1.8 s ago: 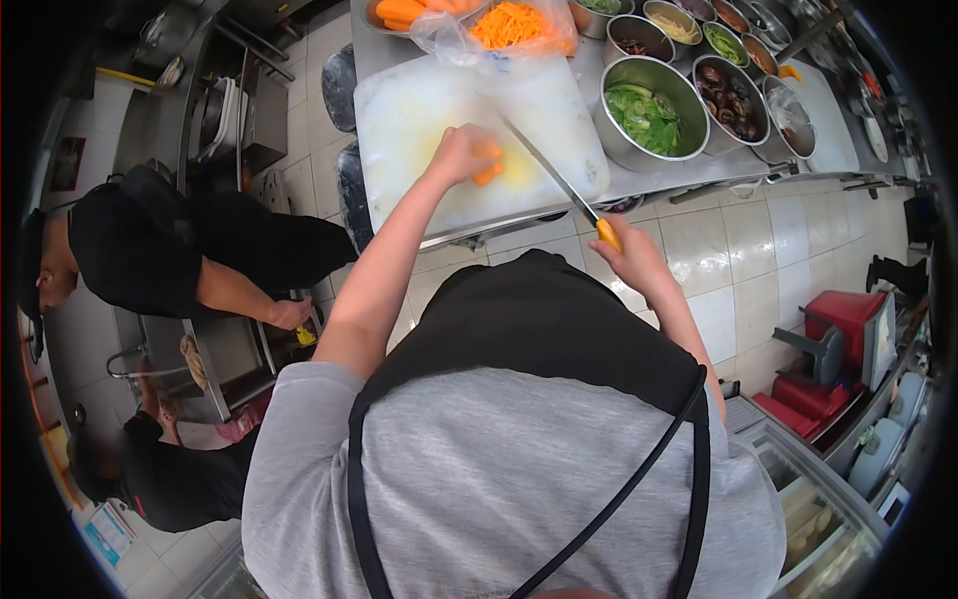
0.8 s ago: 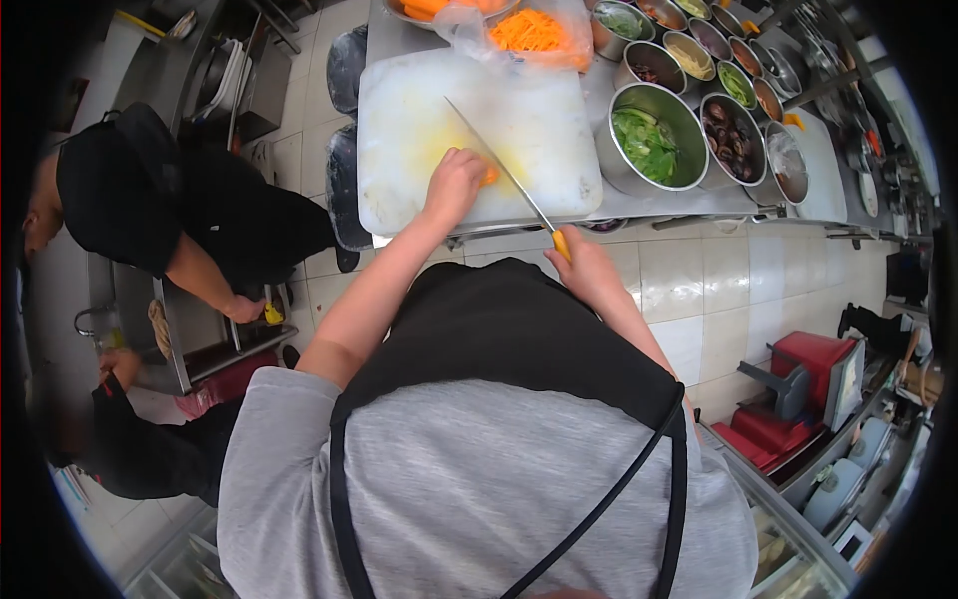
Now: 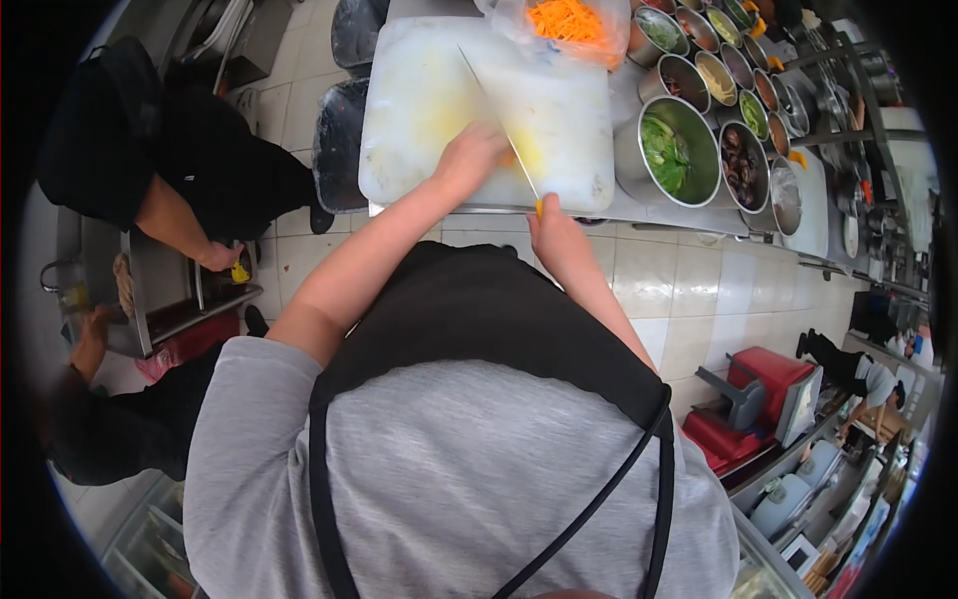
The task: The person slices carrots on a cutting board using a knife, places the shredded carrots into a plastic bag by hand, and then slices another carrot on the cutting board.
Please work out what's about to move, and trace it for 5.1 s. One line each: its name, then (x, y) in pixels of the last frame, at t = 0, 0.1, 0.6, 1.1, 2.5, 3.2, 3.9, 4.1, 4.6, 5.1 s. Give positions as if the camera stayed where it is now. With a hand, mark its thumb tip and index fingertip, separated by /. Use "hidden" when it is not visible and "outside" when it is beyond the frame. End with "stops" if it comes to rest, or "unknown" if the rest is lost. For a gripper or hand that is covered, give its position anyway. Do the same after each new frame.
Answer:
long knife with yellow handle: (507, 141) (501, 125) (509, 140) (506, 147) (504, 140) (495, 131) (500, 145) (491, 128) (495, 140) (495, 145)
right hand: (534, 219)/(548, 211) (528, 201)/(544, 195) (532, 207)/(548, 201) (532, 220)/(548, 214) (528, 206)/(543, 199) (522, 201)/(540, 196) (521, 216)/(542, 209) (518, 201)/(538, 194) (522, 206)/(539, 198) (519, 212)/(539, 204)

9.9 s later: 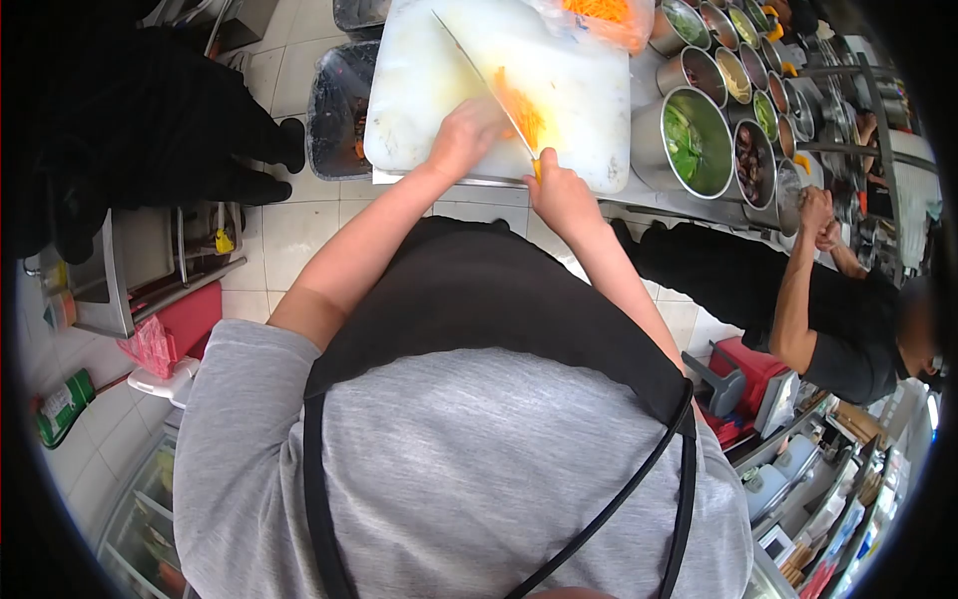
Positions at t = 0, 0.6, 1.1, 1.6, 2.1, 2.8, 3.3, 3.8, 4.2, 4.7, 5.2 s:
long knife with yellow handle: (498, 103) (498, 107) (500, 111) (506, 119) (497, 104) (528, 119) (515, 114) (514, 112) (508, 109) (505, 102) (511, 117)
carrot slices cut into strips: (518, 114) (518, 114) (517, 112) (516, 113) (520, 117) (553, 117) stops
right hand: (529, 177)/(550, 167) (528, 179)/(543, 169) (527, 181)/(547, 172) (533, 194)/(553, 183) (527, 178)/(544, 169) (550, 193)/(567, 184) (537, 191)/(554, 182) (540, 191)/(554, 181) (538, 191)/(554, 184) (536, 180)/(555, 172) (539, 190)/(559, 181)

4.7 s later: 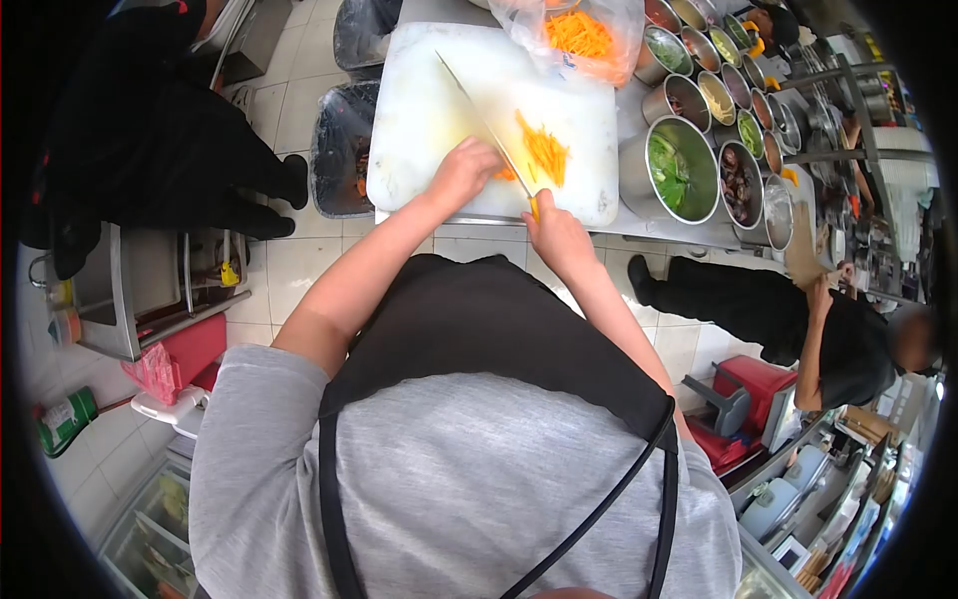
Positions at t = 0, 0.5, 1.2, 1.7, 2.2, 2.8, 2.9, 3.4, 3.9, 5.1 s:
long knife with yellow handle: (497, 144) (503, 158) (497, 150) (502, 154) (510, 171) (495, 150) (494, 147) (491, 143) (495, 154) (492, 154)
right hand: (528, 218)/(546, 209) (531, 226)/(550, 217) (535, 226)/(548, 216) (544, 228)/(553, 215) (537, 239)/(554, 226) (528, 222)/(543, 213) (530, 216)/(542, 208) (526, 216)/(537, 206) (530, 230)/(544, 221) (526, 224)/(543, 213)

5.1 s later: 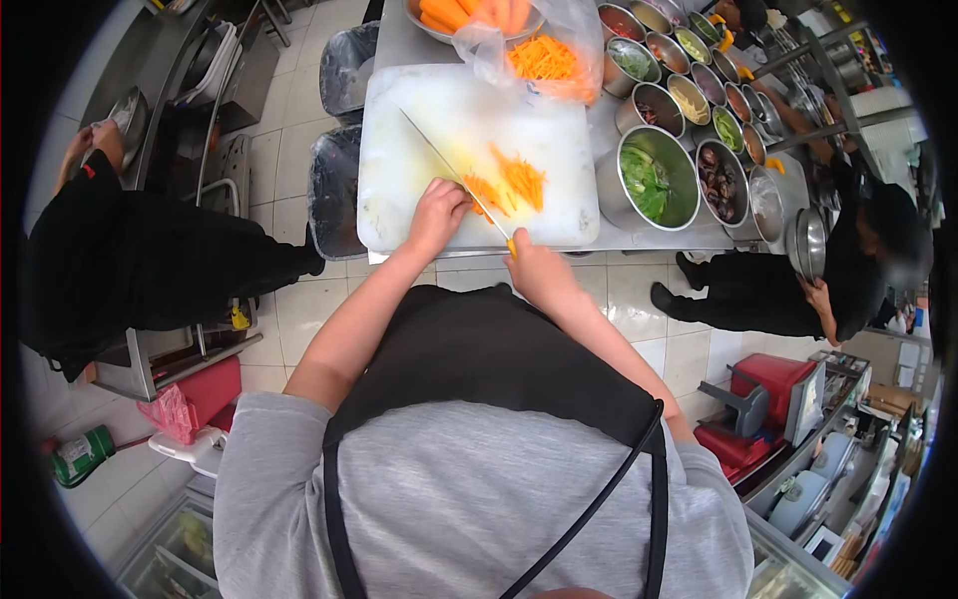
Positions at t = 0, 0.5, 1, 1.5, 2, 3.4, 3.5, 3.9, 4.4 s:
long knife with yellow handle: (467, 189) (459, 185) (452, 178) (455, 180) (478, 176) (623, 195) (629, 184) (623, 192) (629, 172)
carrot slices cut into strips: (507, 183) (506, 183) (505, 183) (505, 184) (516, 184) (537, 184) (533, 184) (520, 185) (528, 126)
left hand: (468, 200)/(469, 196) (466, 203)/(466, 199) (465, 204)/(464, 199) (463, 204)/(462, 200) (484, 199)/(484, 195) (499, 205)/(529, 179) (502, 203)/(549, 191) (508, 187)/(532, 181) (525, 127)/(532, 114)
right hand: (506, 252)/(522, 239) (501, 252)/(515, 238) (493, 241)/(508, 227) (496, 244)/(510, 230) (518, 238)/(533, 223) (632, 279)/(649, 261) (636, 278)/(654, 259) (623, 275)/(640, 259) (626, 266)/(639, 252)

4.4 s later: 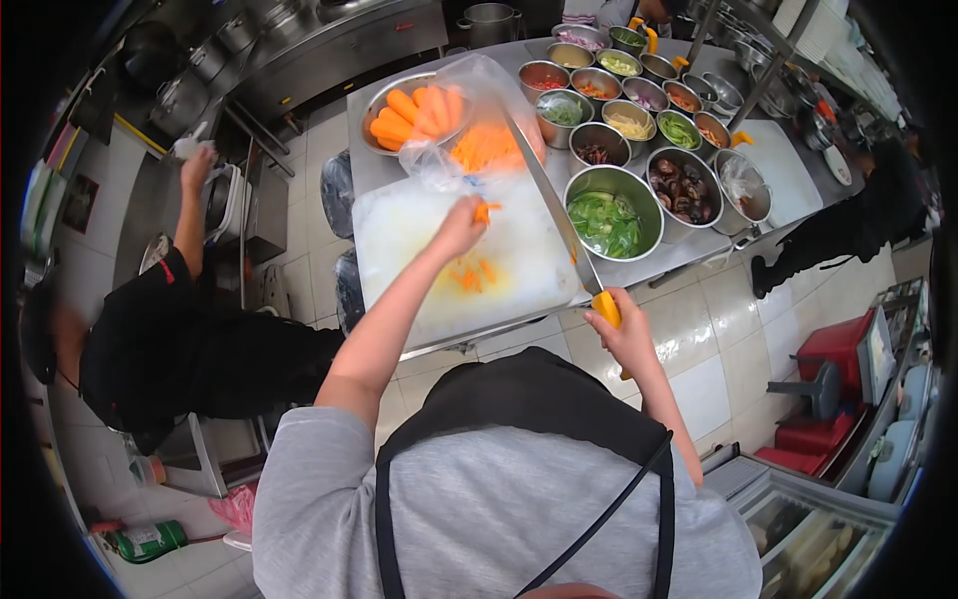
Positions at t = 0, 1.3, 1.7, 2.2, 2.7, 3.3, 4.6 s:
long knife with yellow handle: (564, 225) (521, 139) (509, 137) (536, 149) (545, 200) (535, 226) (587, 241)
carrot slices cut into strips: (482, 213) (482, 146) stops
left hand: (478, 216)/(480, 202) (489, 144)/(468, 116) (473, 103)/(441, 73) (474, 220)/(464, 211) (479, 229)/(479, 207) (477, 288)/(499, 273) (462, 119)/(460, 117)
right hand: (587, 311)/(602, 293) (513, 152)/(516, 148) (531, 178)/(532, 147) (553, 198)/(563, 166) (568, 266)/(576, 234) (560, 298)/(571, 267) (601, 326)/(612, 297)

